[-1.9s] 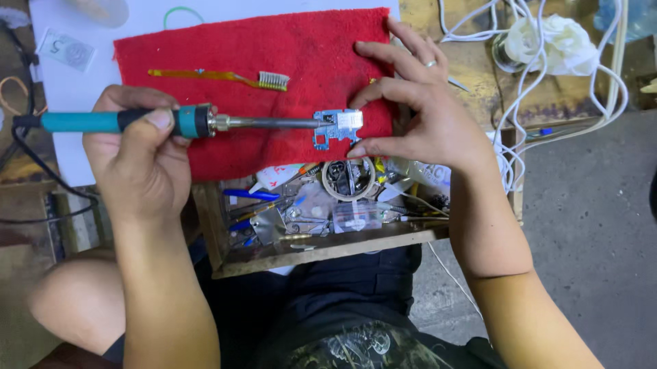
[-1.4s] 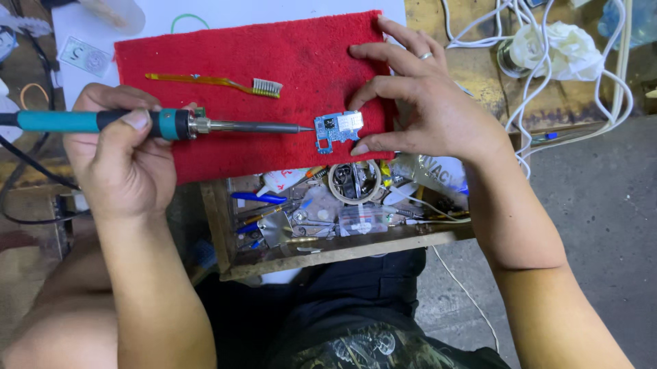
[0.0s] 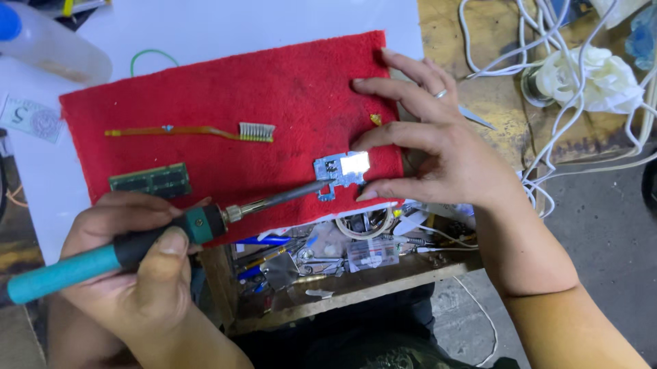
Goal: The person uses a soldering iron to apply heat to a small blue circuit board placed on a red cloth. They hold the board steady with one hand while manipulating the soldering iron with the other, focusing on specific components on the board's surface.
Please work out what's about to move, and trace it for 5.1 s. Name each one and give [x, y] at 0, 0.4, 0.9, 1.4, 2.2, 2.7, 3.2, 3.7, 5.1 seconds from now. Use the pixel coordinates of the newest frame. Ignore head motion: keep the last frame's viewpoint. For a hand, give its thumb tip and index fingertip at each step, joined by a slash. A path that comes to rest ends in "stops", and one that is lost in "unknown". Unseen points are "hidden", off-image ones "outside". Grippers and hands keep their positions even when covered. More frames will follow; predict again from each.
teal and black soldering iron: [195, 225] [192, 226] [194, 216] [194, 213] [199, 213] [203, 208] [199, 219] [198, 213] [195, 212]
left hand: [175, 229]/[153, 219] [173, 225]/[148, 216] [174, 222]/[154, 218] [171, 217]/[151, 212] [182, 213]/[164, 210] [186, 209]/[168, 206] [182, 217]/[163, 214] [179, 210]/[160, 208] [175, 212]/[158, 211]

